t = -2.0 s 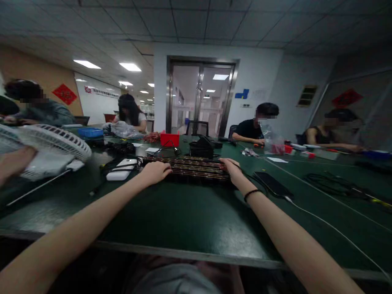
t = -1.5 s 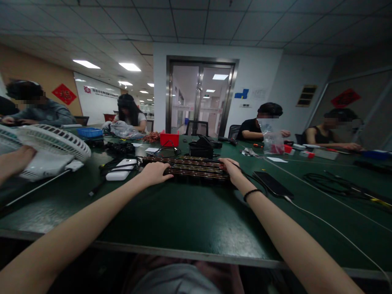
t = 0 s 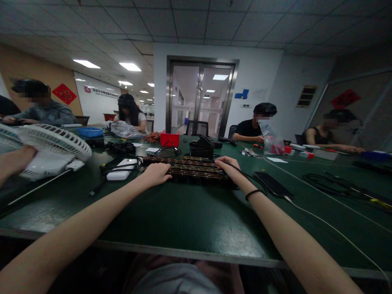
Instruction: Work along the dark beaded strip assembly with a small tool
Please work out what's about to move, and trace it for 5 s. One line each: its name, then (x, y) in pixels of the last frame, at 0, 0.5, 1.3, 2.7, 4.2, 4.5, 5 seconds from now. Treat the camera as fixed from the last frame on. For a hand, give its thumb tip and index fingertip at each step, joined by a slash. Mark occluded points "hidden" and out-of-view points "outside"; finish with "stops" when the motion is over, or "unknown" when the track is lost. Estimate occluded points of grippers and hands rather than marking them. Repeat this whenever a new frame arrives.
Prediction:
right hand: (215, 162)/(215, 162) (213, 163)/(212, 162) (211, 166)/(211, 165) (224, 159)/(227, 161) stops

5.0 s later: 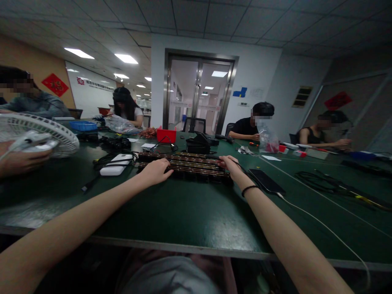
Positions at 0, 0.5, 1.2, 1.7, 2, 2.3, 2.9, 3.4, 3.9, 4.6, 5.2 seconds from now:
left hand: (171, 171)/(169, 168) (171, 170)/(167, 168) (171, 170)/(168, 169) (170, 170)/(168, 170) (169, 171)/(168, 169) (168, 172)/(169, 170) (169, 173)/(169, 171) (170, 174)/(168, 171) (169, 176)/(167, 172) (178, 178)/(175, 166) (183, 180)/(180, 165)

